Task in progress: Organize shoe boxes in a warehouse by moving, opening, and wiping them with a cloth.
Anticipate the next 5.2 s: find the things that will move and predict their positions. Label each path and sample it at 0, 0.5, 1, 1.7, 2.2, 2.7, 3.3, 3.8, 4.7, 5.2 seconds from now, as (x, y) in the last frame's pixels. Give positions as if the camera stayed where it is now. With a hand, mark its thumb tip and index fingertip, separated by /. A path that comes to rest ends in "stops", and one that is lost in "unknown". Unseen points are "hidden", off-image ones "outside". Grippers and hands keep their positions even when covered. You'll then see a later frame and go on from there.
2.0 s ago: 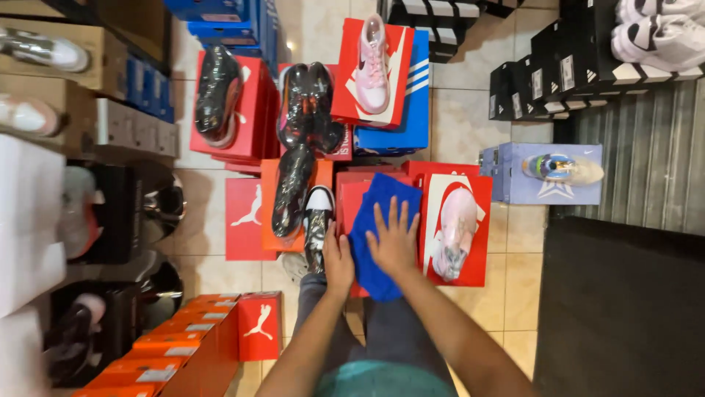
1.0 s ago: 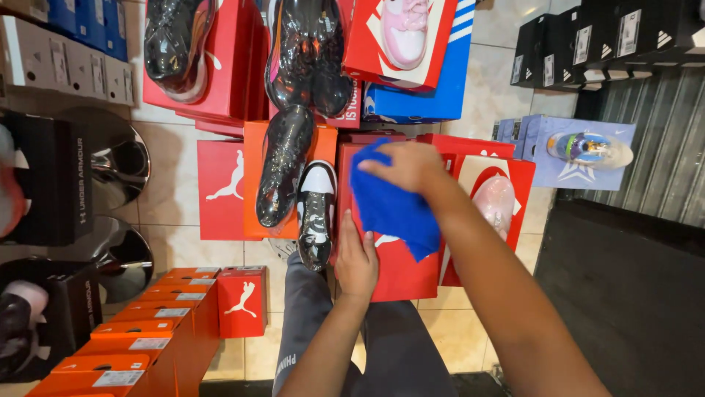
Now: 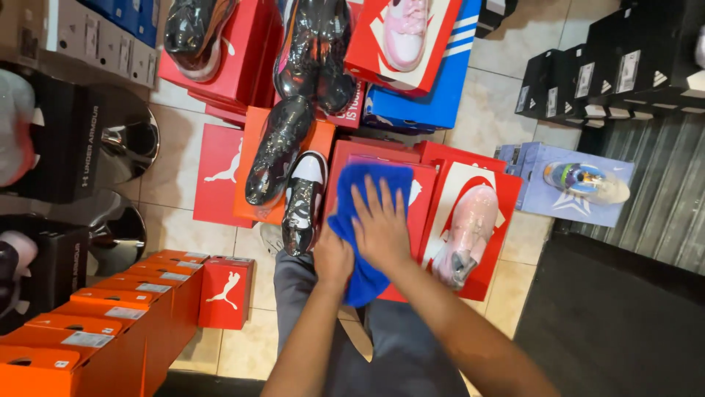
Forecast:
blue cloth: (369, 228) (371, 246) (383, 242) (402, 230) (406, 240) (397, 247) (404, 237) (396, 264) (352, 288) (351, 280)
red Puma shoe box: (382, 228) (390, 228) (389, 216) (393, 215) (397, 206) (392, 209) (393, 210) (395, 218) (391, 223) (390, 223)
left hand: (342, 233)/(342, 209) (335, 235)/(323, 206) (320, 233)/(322, 205) (335, 217)/(344, 206) (368, 177)/(355, 158) (367, 178)/(354, 156) (374, 181)/(356, 160) (374, 184)/(358, 163) (370, 189)/(353, 168) (369, 193)/(350, 172)
right hand: (356, 219)/(352, 186) (360, 259)/(350, 224) (368, 262)/(365, 227) (386, 231)/(403, 200) (373, 251)/(393, 220) (402, 237)/(433, 217) (412, 208)/(432, 195) (402, 244)/(423, 227) (369, 272)/(366, 283) (343, 292)/(349, 286)

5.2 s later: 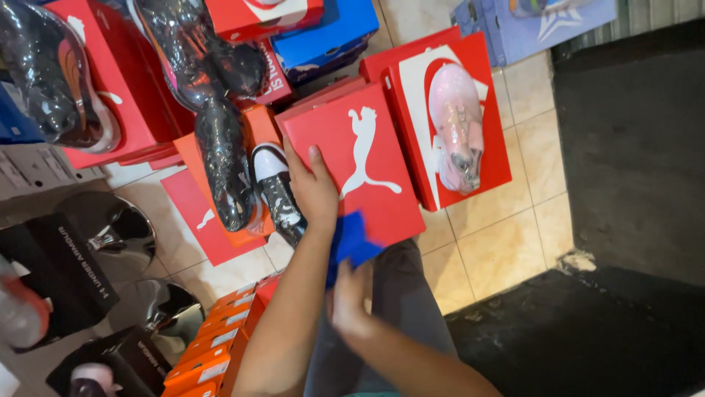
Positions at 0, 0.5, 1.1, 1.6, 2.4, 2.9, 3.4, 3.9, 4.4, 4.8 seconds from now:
blue cloth: (349, 245) (369, 206) (351, 175) (323, 177) (314, 183) (309, 190) (333, 256) (384, 255) (343, 267) (314, 228)
red Puma shoe box: (355, 171) (351, 174) (337, 163) (337, 170) (334, 178) (331, 185) (332, 192) (336, 207) (333, 203) (333, 200)
left hand: (313, 152)/(286, 139) (288, 155)/(281, 131) (344, 196)/(305, 167) (308, 145)/(275, 130) (296, 156)/(277, 142) (295, 158)/(270, 143) (322, 261)/(301, 253) (371, 264)/(375, 251) (312, 270)/(298, 252) (280, 189)/(267, 171)
right hand: (346, 261)/(351, 251) (354, 222)/(358, 184) (343, 210)/(340, 168) (346, 190)/(349, 137) (343, 186)/(338, 151) (341, 188)/(332, 151) (356, 242)/(318, 174) (345, 230)/(325, 179) (334, 235)/(321, 184) (332, 230)/(321, 181)

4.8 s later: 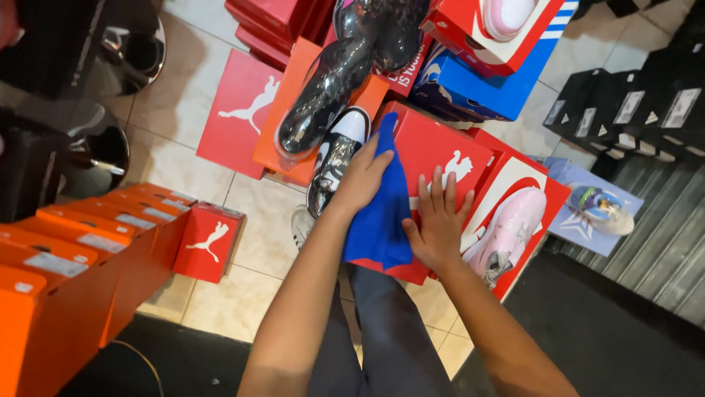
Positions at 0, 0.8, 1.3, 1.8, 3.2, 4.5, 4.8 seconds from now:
blue cloth: (381, 207) (569, 267) (547, 223) (560, 231) (553, 259) (394, 329) (413, 315)
red Puma shoe box: (421, 198) (507, 200) (483, 222) (499, 219) (502, 221) (470, 207) (439, 208)
left hand: (390, 154)/(385, 131) (555, 242)/(563, 202) (581, 230)/(584, 189) (596, 245)/(618, 204) (569, 296)/(593, 266) (413, 294)/(401, 297) (396, 270)/(401, 271)
right hand: (398, 221)/(420, 176) (626, 281)/(591, 242) (553, 289)/(557, 252) (567, 285)/(565, 245) (586, 288)/(574, 251) (491, 186)/(524, 135) (472, 181)/(482, 141)

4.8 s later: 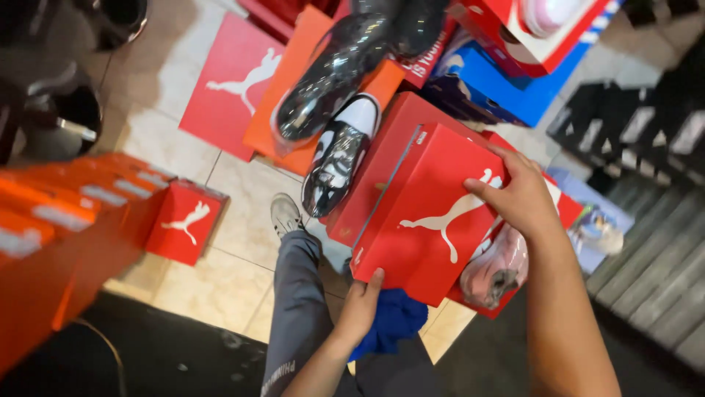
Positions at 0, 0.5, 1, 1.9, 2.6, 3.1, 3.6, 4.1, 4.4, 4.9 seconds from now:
blue cloth: (389, 322) (276, 384) (136, 343) (162, 270) (164, 265) (166, 259) (166, 227) (99, 160) (80, 148) (80, 92)
red Puma shoe box: (432, 215) (312, 293) (148, 285) (156, 229) (160, 225) (155, 220) (146, 217) stops
left hand: (377, 273)/(382, 273) (241, 336)/(260, 333) (100, 311)/(120, 314) (135, 256)/(143, 262) (136, 252)/(143, 261) (134, 249)/(135, 260) (130, 238)/(141, 227) (61, 159)/(66, 154) (35, 119)/(53, 115) (52, 133)/(55, 112)
right hand: (471, 189)/(487, 148) (379, 293)/(377, 235) (188, 277)/(196, 240) (160, 220)/(176, 202) (164, 214)/(174, 199) (161, 208)/(176, 187) (202, 212)/(206, 222) (117, 186)/(130, 175) (124, 214)/(88, 191) (83, 106)/(112, 107)

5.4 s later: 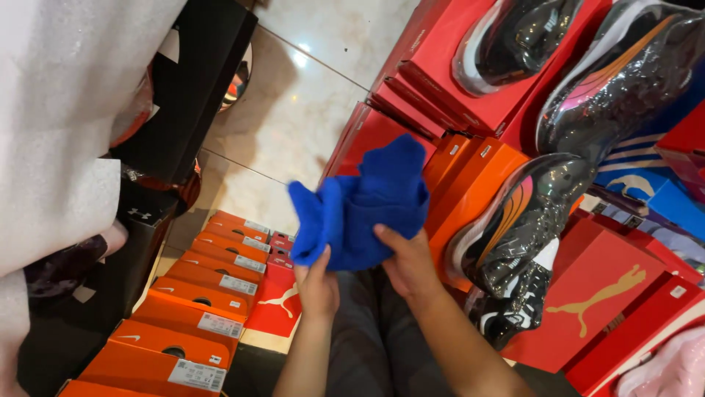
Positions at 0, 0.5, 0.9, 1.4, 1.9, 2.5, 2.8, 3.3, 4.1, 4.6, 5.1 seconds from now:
blue cloth: (359, 212) (408, 197) (410, 190) (395, 182) (449, 309) outside outside outside outside outside outside
red Puma shoe box: (369, 154) (371, 178) (358, 184) (337, 189) (330, 275) (550, 367) (624, 380) (637, 338) (616, 339) (626, 327) (618, 324)
left hand: (327, 247)/(312, 230) (337, 209)/(302, 216) (330, 203)/(307, 209) (297, 213)/(282, 208) (256, 322)/(252, 300) outside outside outside/(578, 395) outside (686, 369)/(662, 338) (667, 363)/(649, 331)
right hand: (377, 227)/(391, 206) (408, 218)/(427, 199) (408, 212)/(424, 197) (401, 193)/(408, 178) (455, 338)/(455, 304) outside outside outside outside outside outside

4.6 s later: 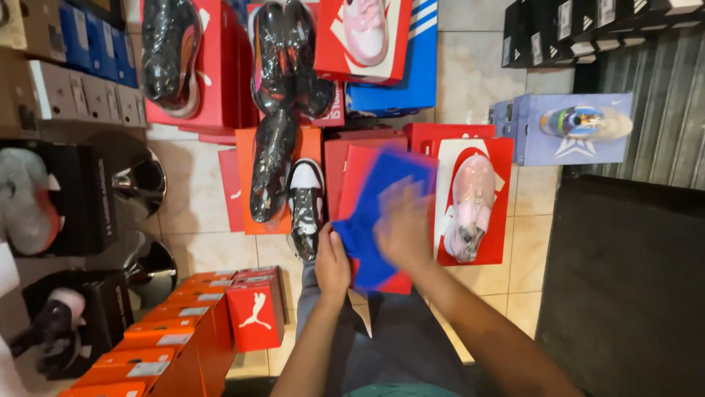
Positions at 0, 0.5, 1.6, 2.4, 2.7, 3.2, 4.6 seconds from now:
blue cloth: (383, 217) (362, 235) (388, 258) (361, 226) (395, 233) (392, 253) (423, 311)
left hand: (334, 235)/(334, 223) (329, 237)/(330, 223) (329, 238)/(331, 224) (338, 238)/(337, 225) (347, 244)/(330, 220) (357, 244)/(339, 222) (360, 245)/(340, 224)
right hand: (376, 221)/(385, 189) (369, 244)/(341, 225) (385, 271)/(379, 233) (351, 237)/(350, 201) (382, 230)/(410, 201) (403, 237)/(421, 219) (441, 305)/(431, 300)

